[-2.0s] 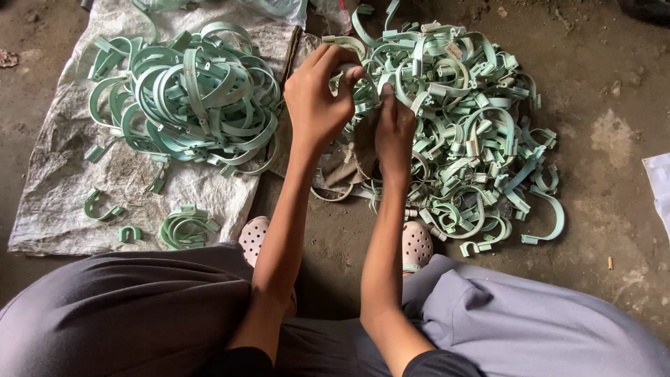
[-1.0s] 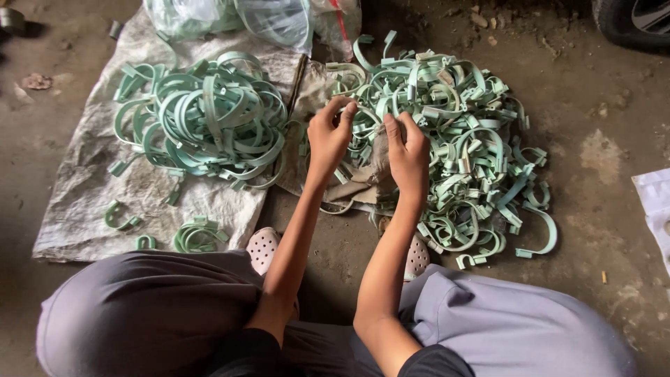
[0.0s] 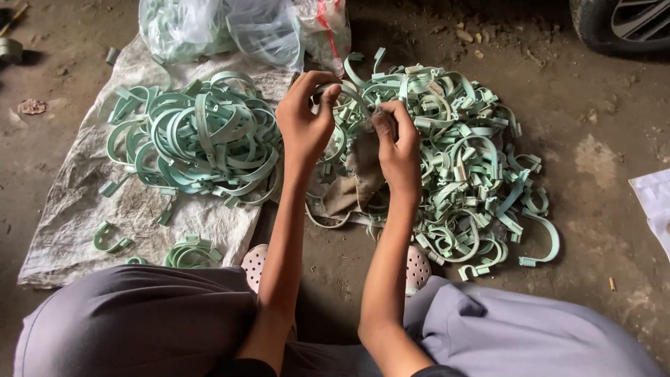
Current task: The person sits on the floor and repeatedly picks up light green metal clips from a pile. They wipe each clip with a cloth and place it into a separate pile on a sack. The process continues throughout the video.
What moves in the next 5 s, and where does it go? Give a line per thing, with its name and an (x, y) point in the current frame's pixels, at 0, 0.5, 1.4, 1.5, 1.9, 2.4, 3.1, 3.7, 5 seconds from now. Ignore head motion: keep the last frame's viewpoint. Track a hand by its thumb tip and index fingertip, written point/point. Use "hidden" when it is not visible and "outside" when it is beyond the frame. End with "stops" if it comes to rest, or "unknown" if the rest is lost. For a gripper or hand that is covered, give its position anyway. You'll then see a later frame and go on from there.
light green curved clip: (353, 94) (369, 91) (372, 125) (371, 132) (355, 108) (347, 116) (355, 117) (368, 121) (380, 109)
brown wiping cloth: (358, 170) (365, 165) (393, 139) (392, 134) (347, 152) (340, 160) (359, 167) (366, 168) (421, 107)
left hand: (339, 78)/(340, 82) (362, 74)/(360, 79) (369, 107)/(372, 107) (370, 121)/(374, 115) (352, 98)/(359, 97) (330, 106)/(352, 109) (359, 115)/(358, 106) (374, 126)/(375, 118) (374, 88)/(395, 100)
right hand: (379, 107)/(375, 115) (386, 114)/(383, 124) (450, 103)/(419, 102) (439, 97)/(412, 100) (366, 114)/(360, 103) (361, 124)/(363, 125) (377, 128)/(368, 134) (379, 119)/(377, 123) (451, 106)/(457, 101)

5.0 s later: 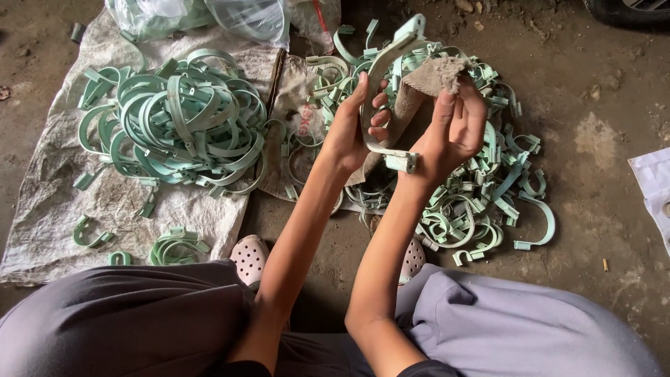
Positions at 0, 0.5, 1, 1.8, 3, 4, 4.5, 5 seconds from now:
light green curved clip: (371, 94) (370, 104) (389, 106) (385, 106) (382, 109) (359, 145) (337, 168) (323, 166)
brown wiping cloth: (417, 94) (414, 116) (411, 134) (401, 124) hidden (349, 170) hidden hidden
left hand: (363, 71)/(388, 84) (379, 75)/(391, 96) (395, 85)/(389, 114) (390, 86)/(374, 114) (361, 91)/(390, 107) (335, 54)/(386, 56) (330, 56)/(341, 107) (286, 55)/(322, 106)
right hand: (451, 93)/(458, 87) (457, 100)/(469, 90) (463, 95)/(462, 81) (452, 67)/(445, 64) (409, 83)/(408, 80) (356, 130)/(353, 131) (335, 147)/(331, 145) (327, 179)/(323, 173)

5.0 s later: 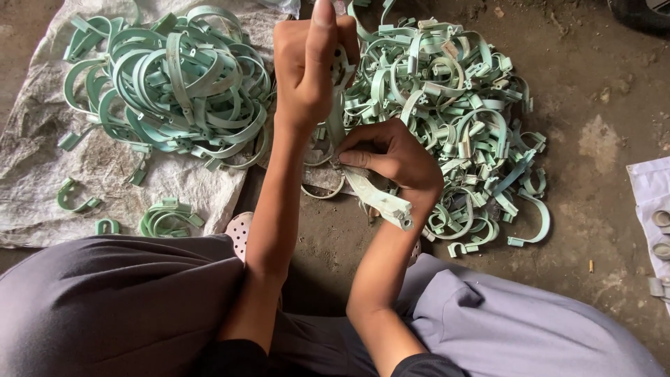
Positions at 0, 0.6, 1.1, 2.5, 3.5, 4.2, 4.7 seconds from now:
light green curved clip: (341, 147) (351, 153) (370, 152) (320, 135) (306, 165) (310, 163) (297, 162)
brown wiping cloth: hidden (353, 172) (351, 153) (339, 156) (289, 169) (303, 177) (289, 172)
left hand: (324, 13)/(350, 79) (343, 30)/(364, 86) (349, 25)/(368, 82) (298, 39)/(326, 71) (248, 33)/(295, 81) (313, 37)/(310, 89) (242, 27)/(282, 67)
right hand: (340, 161)/(336, 154) (349, 143)/(346, 144) (380, 105)/(382, 101) (307, 204)/(306, 201) (302, 144)/(285, 142) (298, 140)/(306, 157) (288, 151)/(280, 147)

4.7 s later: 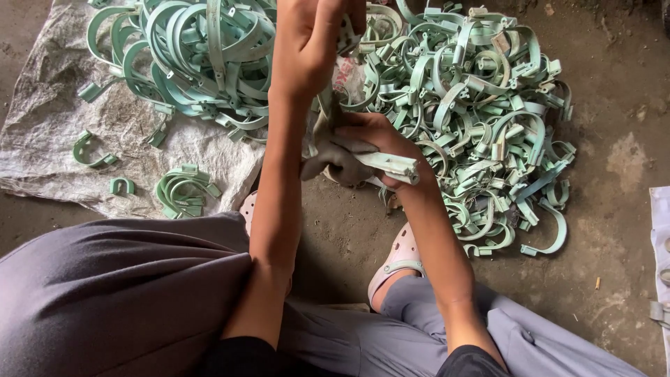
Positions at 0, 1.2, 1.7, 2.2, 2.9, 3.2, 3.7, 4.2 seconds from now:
light green curved clip: (351, 147) (414, 92) (461, 49) (450, 45) (442, 43) (459, 45) (470, 12) (474, 24)
brown wiping cloth: (333, 155) (392, 87) (421, 110) (420, 100) (419, 87) (418, 82) (435, 86) (436, 92)
left hand: outside/(358, 40) outside (472, 39)/(427, 81) (454, 51)/(428, 92) (450, 42)/(418, 96) (464, 52)/(430, 105) (471, 8)/(443, 68) (480, 27)/(459, 73)
right hand: (336, 133)/(326, 127) (409, 78)/(397, 67) (472, 35)/(465, 18) (429, 50)/(424, 41) (417, 48)/(421, 49) (467, 52)/(450, 56) (465, 51)/(479, 28) (482, 50)/(468, 50)

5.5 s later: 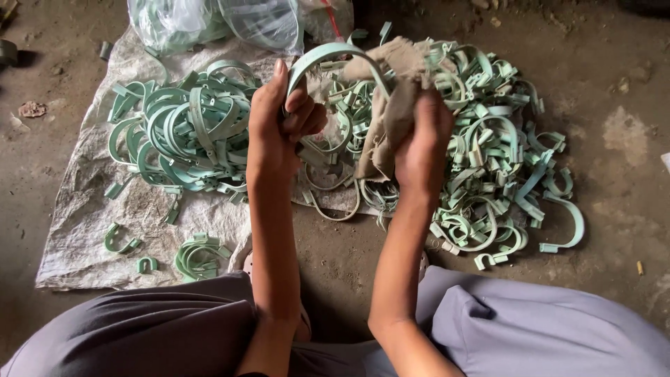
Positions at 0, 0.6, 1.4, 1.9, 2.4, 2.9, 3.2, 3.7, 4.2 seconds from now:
light green curved clip: (335, 50) (324, 63) (316, 29) (333, 37) (353, 42) (340, 32) (338, 56) (329, 62) (352, 61)
brown wiping cloth: (389, 110) (370, 151) (363, 124) (386, 145) (381, 154) (384, 146) (377, 156) (365, 158) (377, 156)
left hand: (282, 71)/(294, 113) (270, 65)/(280, 110) (241, 39)/(281, 98) (180, 42)/(193, 11) (290, 110)/(293, 79) (283, 124)/(294, 110) (287, 131)/(301, 124) (279, 126)/(300, 127) (299, 130)/(313, 114)
right hand: (422, 98)/(401, 92) (390, 105)/(376, 115) (395, 62)/(368, 76) (428, 83)/(405, 73) (426, 112)/(415, 99) (420, 107)/(399, 108) (413, 110)/(392, 107) (403, 118)/(392, 107) (416, 122)/(398, 134)

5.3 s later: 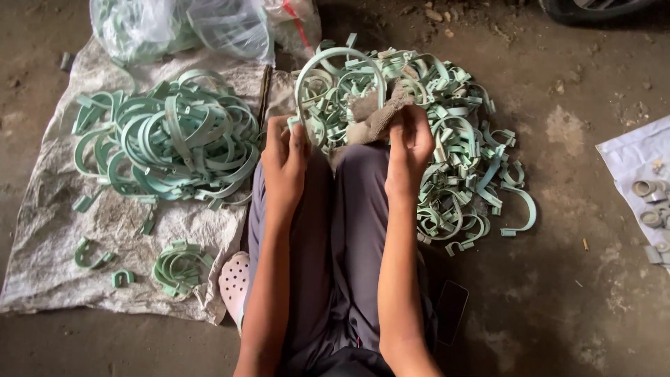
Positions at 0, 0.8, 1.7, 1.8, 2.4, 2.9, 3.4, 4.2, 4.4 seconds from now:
light green curved clip: (338, 53) (355, 69) (339, 104) (349, 121) (370, 141) (334, 145) (322, 133) (112, 152) (137, 148)
brown wiping cloth: (377, 115) (386, 134) (419, 108) (397, 105) (371, 149) (377, 130) (379, 114) (368, 131) (366, 129)
left hand: (292, 128)/(301, 125) (303, 126)/(311, 124) (285, 129)/(285, 121) (299, 134)/(300, 125) (334, 141)/(313, 119) (331, 149)/(335, 132) (308, 139)/(336, 141) (129, 162)/(111, 147) (132, 161)/(132, 142)
right hand: (396, 114)/(397, 103) (416, 119)/(408, 117) (438, 120)/(447, 102) (409, 124)/(406, 108) (416, 125)/(404, 120) (410, 125)/(394, 124) (420, 122)/(412, 119) (395, 124)/(397, 105) (389, 124)/(391, 105)

